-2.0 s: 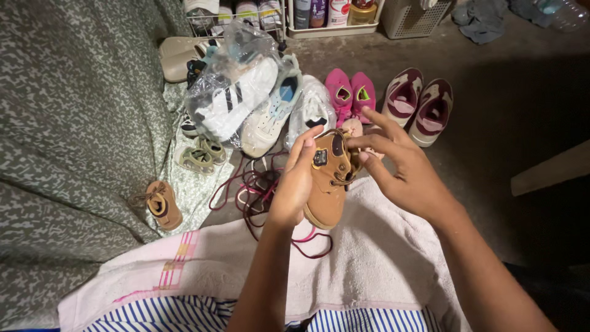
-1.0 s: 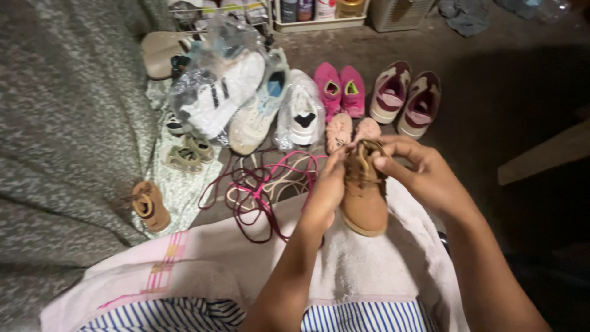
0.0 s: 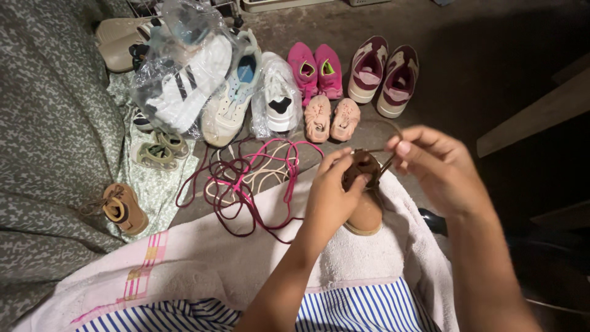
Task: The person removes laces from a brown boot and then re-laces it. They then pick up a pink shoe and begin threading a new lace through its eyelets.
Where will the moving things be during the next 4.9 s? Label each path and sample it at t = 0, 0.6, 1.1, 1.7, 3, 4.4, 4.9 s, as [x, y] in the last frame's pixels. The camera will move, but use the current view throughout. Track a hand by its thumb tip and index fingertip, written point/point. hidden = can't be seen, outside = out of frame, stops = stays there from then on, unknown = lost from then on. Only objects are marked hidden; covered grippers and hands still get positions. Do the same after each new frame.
brown shoelace: [384, 164] [372, 143] [359, 184] [362, 168] [368, 177] [368, 163] [379, 170]
left hand: [364, 177]/[358, 155] [350, 159]/[357, 141] [327, 166]/[318, 156] [361, 177]/[357, 163] [363, 182]/[360, 174] [376, 177]/[370, 166] [369, 187]/[369, 167]
right hand: [403, 146]/[395, 141] [384, 99]/[383, 92] [385, 137]/[384, 136] [371, 176]/[372, 162] [377, 171]/[377, 168] [376, 176]/[378, 169] [387, 170]/[386, 167]

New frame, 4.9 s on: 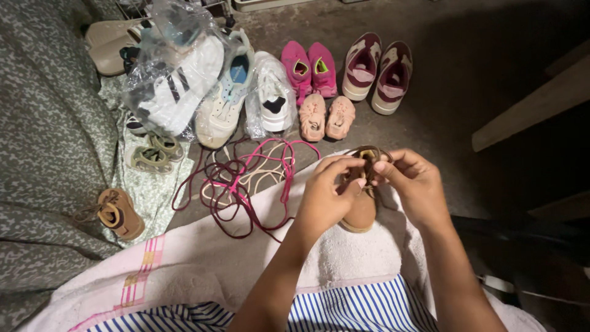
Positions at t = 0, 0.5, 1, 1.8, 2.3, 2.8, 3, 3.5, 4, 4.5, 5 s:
small brown boot: [362, 194] [359, 188] [363, 183] [360, 193] [360, 193] [362, 191] [368, 195] [366, 197] [363, 190] [361, 180] [367, 177]
brown shoelace: [372, 166] [396, 153] [413, 116] [358, 168] [360, 173] [376, 175] [384, 177] [373, 185] [368, 167] [370, 166] [363, 166]
left hand: [362, 183]/[362, 163] [371, 169]/[361, 158] [358, 155]/[357, 153] [350, 174]/[348, 160] [354, 173]/[354, 162] [366, 170]/[372, 154] [368, 174]/[365, 162] [363, 173]/[362, 167] [361, 167]/[360, 160] [352, 158]/[361, 155] [354, 150]/[355, 149]
right hand: [380, 166]/[379, 163] [448, 122]/[441, 131] [494, 32]/[476, 29] [369, 165]/[365, 161] [375, 162]/[373, 153] [387, 161]/[384, 154] [396, 161]/[399, 150] [377, 182]/[389, 162] [367, 182]/[380, 160] [376, 164]/[388, 156] [366, 181]/[378, 146]

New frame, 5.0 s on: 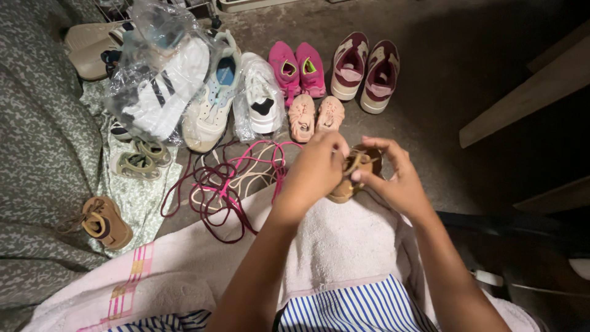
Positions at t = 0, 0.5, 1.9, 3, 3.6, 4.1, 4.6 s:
small brown boot: [355, 175] [347, 172] [348, 154] [366, 182] [364, 187] [361, 196] [360, 198]
brown shoelace: [350, 164] [323, 159] [346, 154] [370, 168] [381, 183] [354, 189] [353, 194]
left hand: [342, 149]/[342, 148] [276, 109]/[284, 106] [323, 151]/[323, 146] [347, 163]/[354, 154] [338, 176]/[344, 165] [331, 183]/[340, 176] [337, 185]/[346, 178]
right hand: [355, 179]/[365, 144] [348, 193]/[359, 139] [342, 177]/[360, 137] [473, 88]/[446, 81] [415, 121]/[401, 138] [363, 174]/[359, 173] [358, 179]/[357, 157]

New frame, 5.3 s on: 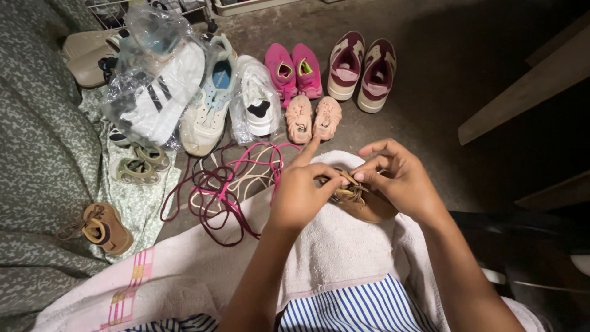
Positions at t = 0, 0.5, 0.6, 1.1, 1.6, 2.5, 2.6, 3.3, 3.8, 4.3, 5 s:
small brown boot: [360, 198] [361, 194] [362, 194] [351, 191] [328, 186] [331, 184] [330, 186] [329, 186] [328, 184] [330, 180] [351, 170]
brown shoelace: [351, 189] [350, 184] [351, 185] [337, 182] [289, 149] [330, 180] [331, 181] [327, 184] [326, 180] [316, 179] [347, 166]
left hand: [342, 184]/[337, 176] [343, 182]/[340, 170] [345, 181]/[342, 169] [321, 156]/[321, 156] [244, 130]/[245, 129] [319, 171]/[315, 160] [321, 169]/[316, 164] [312, 172]/[312, 169] [315, 165]/[311, 161] [317, 149]/[316, 155] [338, 142]/[336, 147]
right hand: [358, 172]/[360, 152] [353, 166]/[360, 146] [353, 165]/[359, 145] [361, 158]/[354, 146] [326, 214]/[336, 148] [321, 208]/[335, 153] [322, 210]/[335, 156] [322, 212]/[332, 157] [324, 211]/[334, 159] [319, 204]/[339, 151] [339, 195]/[353, 142]

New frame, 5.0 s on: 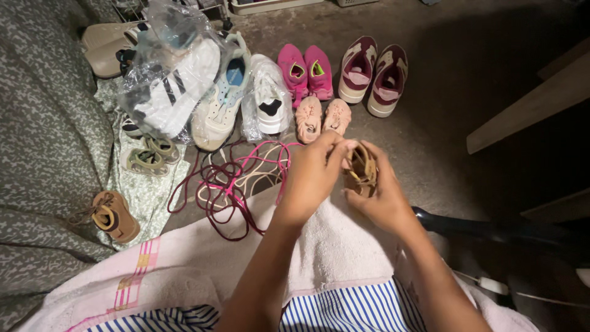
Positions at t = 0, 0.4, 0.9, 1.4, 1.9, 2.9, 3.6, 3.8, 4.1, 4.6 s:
small brown boot: [360, 171] [337, 143] [284, 137] [286, 166] [283, 173] [281, 177] [279, 179] [284, 180] [268, 152] [254, 112]
brown shoelace: [358, 166] [325, 137] [276, 125] [276, 158] [274, 176] [263, 183] [263, 184] [269, 182] [250, 165] [247, 149]
left hand: [350, 142]/[347, 147] [291, 120]/[297, 124] [247, 77]/[258, 77] [223, 146]/[223, 148] [257, 159]/[264, 150] [247, 165]/[257, 151] [256, 161]/[259, 159] [254, 164]/[258, 164] [232, 147]/[242, 150] [211, 149]/[250, 133]
right hand: [346, 195]/[363, 144] [351, 153]/[358, 125] [317, 102]/[263, 110] [308, 137]/[264, 149] [299, 141]/[262, 157] [291, 149]/[270, 163] [287, 148]/[262, 169] [287, 154]/[268, 171] [313, 140]/[275, 146] [265, 94]/[267, 86]

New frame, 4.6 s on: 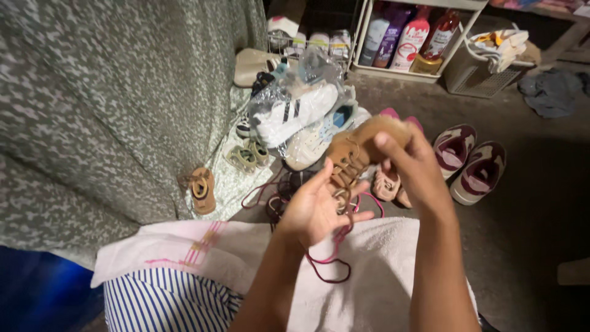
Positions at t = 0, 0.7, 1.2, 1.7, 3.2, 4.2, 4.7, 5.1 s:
small brown boot: [365, 148] [335, 125] [328, 129] [318, 142] [328, 137] [374, 149] [366, 149] [376, 154]
brown shoelace: [348, 173] [331, 149] [322, 159] [314, 183] [321, 171] [362, 172] [360, 168] [367, 172]
left hand: [324, 162]/[354, 163] [308, 154]/[338, 143] [302, 159]/[328, 146] [285, 159]/[313, 148] [288, 159]/[318, 140] [353, 172]/[365, 164] [347, 167]/[351, 175] [354, 169]/[363, 169]
right hand: [382, 137]/[382, 132] [329, 173]/[348, 163] [324, 194]/[332, 174] [326, 211]/[332, 199] [328, 190]/[326, 195] [395, 154]/[398, 144] [375, 177]/[381, 167] [377, 183]/[382, 172]

